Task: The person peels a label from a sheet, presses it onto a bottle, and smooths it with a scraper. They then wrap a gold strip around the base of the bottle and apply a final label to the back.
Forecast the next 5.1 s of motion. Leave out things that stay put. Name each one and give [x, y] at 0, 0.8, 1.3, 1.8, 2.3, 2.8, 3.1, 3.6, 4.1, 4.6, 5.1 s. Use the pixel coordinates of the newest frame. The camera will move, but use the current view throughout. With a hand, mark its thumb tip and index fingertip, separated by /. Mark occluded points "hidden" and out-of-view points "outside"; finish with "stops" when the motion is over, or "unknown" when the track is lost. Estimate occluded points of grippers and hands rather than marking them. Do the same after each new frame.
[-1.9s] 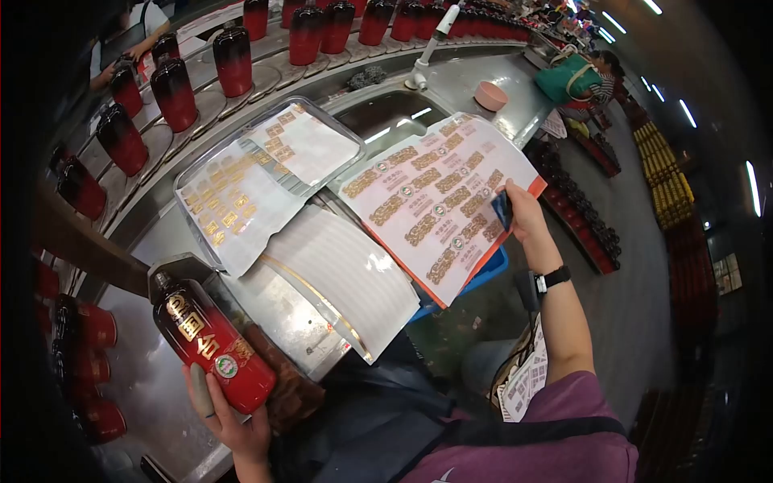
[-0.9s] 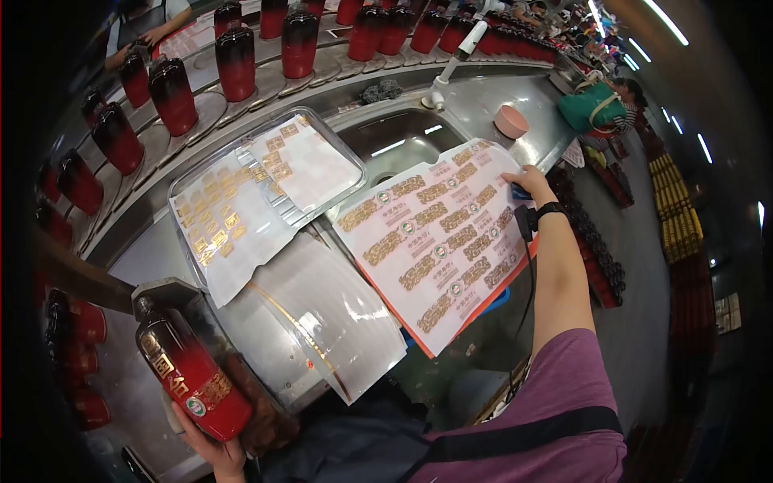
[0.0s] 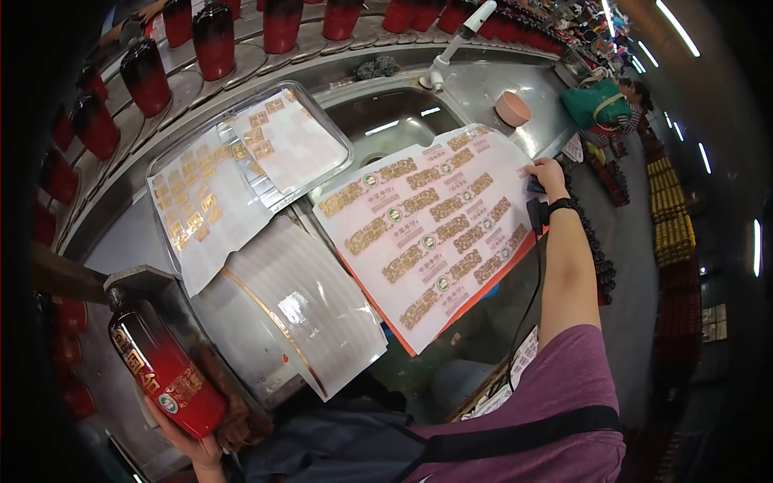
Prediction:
red and black glass bottle: [163, 368] [166, 357] [154, 373] [161, 371] [159, 372] [160, 371] [161, 370] [162, 369] [165, 368] [156, 382] [155, 375]
blue scraper: [535, 186] [398, 222] [220, 471] [235, 450] [235, 451] [230, 450] [233, 448] [338, 193] [406, 130] [219, 480] [241, 444]
small gold text label: [517, 173] [357, 190] [185, 445] [195, 411] [196, 414] [193, 414] [196, 413] [287, 175] [385, 126] [195, 451] [193, 413]
left hand: [199, 422]/[145, 394] [215, 413]/[146, 383] [214, 432]/[137, 385] [188, 417]/[148, 367] [195, 421]/[150, 368] unknown
right hand: [524, 168]/[533, 169] [362, 178]/[357, 168] [192, 446]/[188, 438] [199, 417]/[199, 407] [200, 417]/[201, 411] [196, 416]/[198, 412] [200, 415]/[202, 411] [290, 172]/[304, 174] [382, 122]/[397, 116] [195, 451]/[193, 445] [206, 413]/[203, 400]

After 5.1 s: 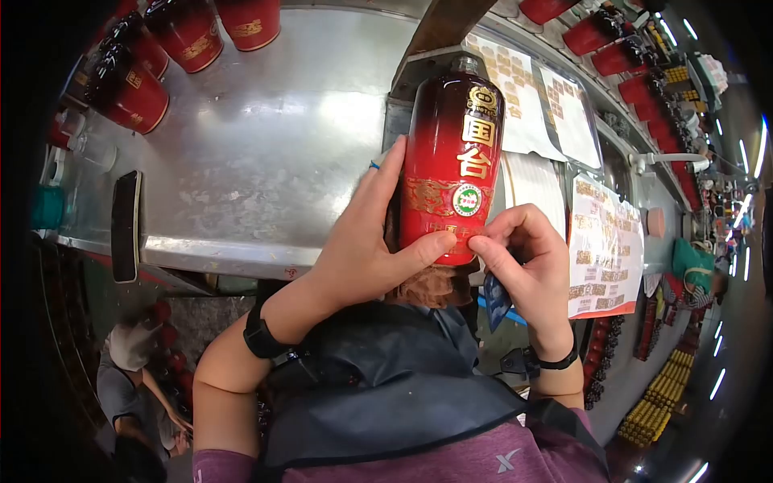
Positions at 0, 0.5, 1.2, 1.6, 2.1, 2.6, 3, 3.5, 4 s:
left hand: [448, 244]/[401, 139] [440, 241]/[402, 142] [414, 207]/[396, 140] [435, 226]/[403, 143] [430, 220]/[399, 140] [426, 215]/[398, 141] [428, 217]/[400, 142] [421, 214]/[399, 143] [421, 213]/[398, 142]
right hand: [473, 247]/[485, 232] [459, 246]/[481, 181] [460, 236]/[479, 178] [465, 239]/[483, 181] [465, 231]/[478, 176] stops

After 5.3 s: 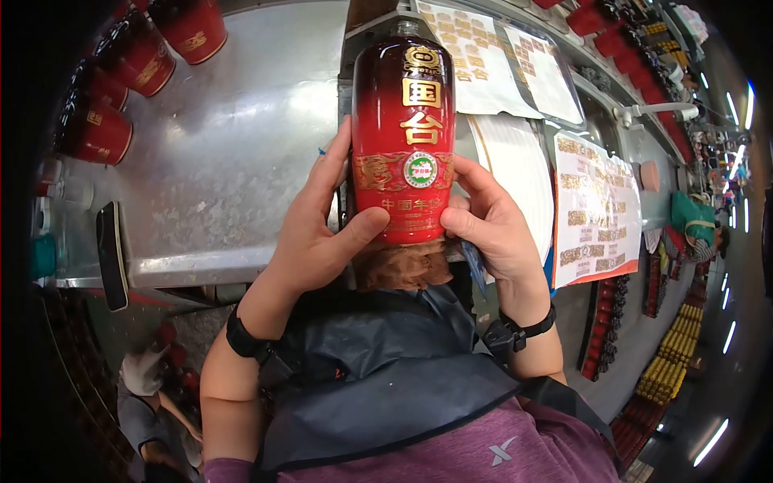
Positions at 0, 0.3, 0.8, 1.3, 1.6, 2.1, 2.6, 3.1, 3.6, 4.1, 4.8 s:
blue scraper: [475, 266] [474, 261] [467, 210] [442, 258] [429, 238] [415, 252] [412, 245] [451, 243] [491, 224] [431, 228] [464, 220]
small gold text label: [409, 211] [414, 211] [408, 212] [424, 212] [427, 207] [426, 212] [429, 210] [420, 212] [417, 214] [417, 206] [404, 214]
left hand: [387, 213]/[349, 123] [379, 206]/[345, 122] [389, 219]/[345, 123] [405, 239]/[349, 115] [399, 228]/[353, 111] [393, 219]/[353, 114] [398, 226]/[357, 115] [399, 237]/[355, 111] stops
right hand: [438, 213]/[437, 156] [441, 207]/[437, 157] [460, 218]/[472, 158] [463, 282]/[439, 249] [449, 276]/[420, 241] [446, 305]/[410, 270] [442, 286]/[407, 253] [461, 255]/[447, 220] [478, 229]/[479, 203] [461, 261]/[431, 232] [487, 248]/[466, 219]

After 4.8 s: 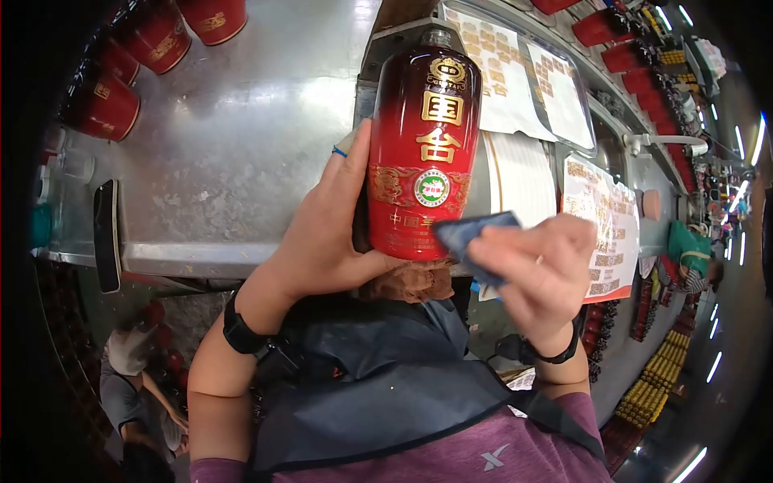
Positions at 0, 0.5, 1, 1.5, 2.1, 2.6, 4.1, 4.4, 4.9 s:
blue scraper: [476, 242] [436, 273] [484, 248] [498, 349] [501, 362] hidden [478, 313] stops
thin gold strip: [498, 179] [498, 179] [498, 179] [498, 179] [514, 246] hidden [419, 255] stops
left hand: [407, 247]/[369, 116] [406, 247]/[369, 119] [409, 245]/[372, 119] [411, 238]/[385, 123] [411, 253]/[374, 131] [488, 448]/[552, 370] [383, 260]/[376, 255] [385, 256]/[374, 254] [390, 254]/[376, 253]
right hand: [494, 271]/[479, 242] [456, 318]/[431, 297] [483, 257]/[491, 228] [490, 305]/[476, 327] [493, 321]/[481, 320] [514, 444]/[517, 430] [445, 263]/[455, 262] [447, 255]/[459, 260] [447, 254]/[458, 257]

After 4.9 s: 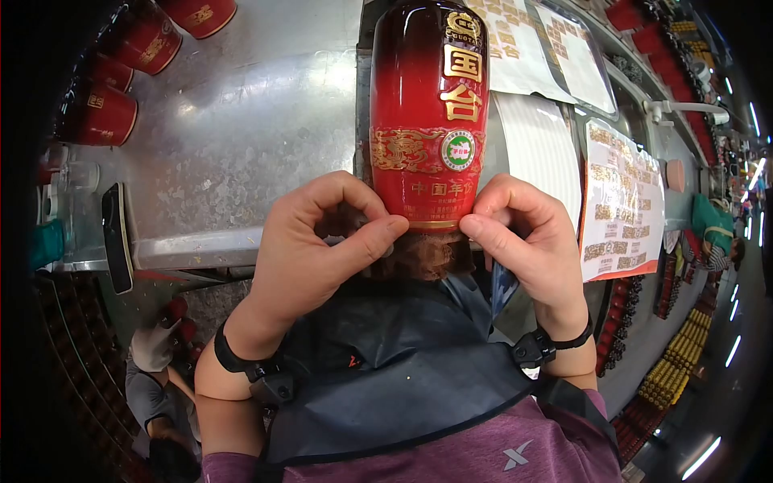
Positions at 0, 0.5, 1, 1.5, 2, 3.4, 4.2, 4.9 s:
blue scraper: [501, 287] [507, 288] [506, 289] [500, 288] [497, 290] [495, 266] stops
thin gold strip: [432, 225] [434, 224] [434, 225] [431, 226] [429, 226] [404, 227] [406, 223] [429, 226]
left hand: [397, 227]/[382, 226] [398, 227]/[382, 227] [398, 227]/[384, 227] [395, 228]/[377, 230] [396, 227]/[376, 227] [411, 246]/[348, 119] [420, 234]/[352, 111] [412, 211]/[355, 111]
right hand: [462, 224]/[476, 228] [465, 227]/[476, 229] [465, 225]/[477, 231] [462, 222]/[474, 228] [461, 223]/[476, 229] [470, 214]/[476, 212] [467, 213]/[470, 213] [463, 211]/[466, 217]

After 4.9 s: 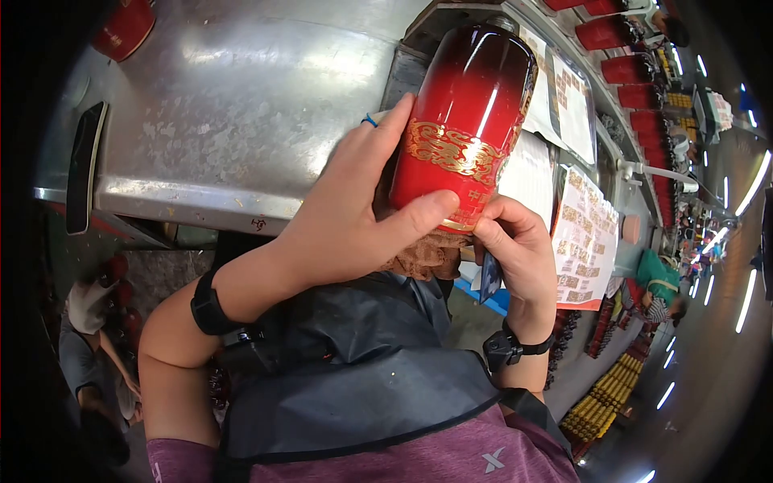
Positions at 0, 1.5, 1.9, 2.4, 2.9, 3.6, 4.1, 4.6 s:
blue scraper: [489, 277] [491, 277] [491, 275] [491, 278] [492, 275] [493, 280] [510, 292] [527, 297]
small gold text label: [475, 203] [476, 203] [470, 203] [472, 203] [472, 203] [472, 203] [460, 200] [457, 199]
thin gold strip: [458, 226] [466, 229] [457, 226] [445, 223] [446, 224] [439, 223] [452, 225] [464, 230]
left hand: [437, 209]/[407, 101] [396, 261]/[433, 253] [416, 264]/[441, 252] [420, 264]/[447, 251] [383, 259]/[411, 235] [377, 256]/[403, 214] [424, 215]/[474, 136] [432, 213]/[456, 119]
right hand: [472, 220]/[471, 227] [476, 219]/[474, 226] [470, 222]/[470, 228] [468, 222]/[468, 228] [466, 223]/[469, 229] [467, 224]/[470, 229] [482, 243]/[490, 239] [502, 248]/[507, 250]

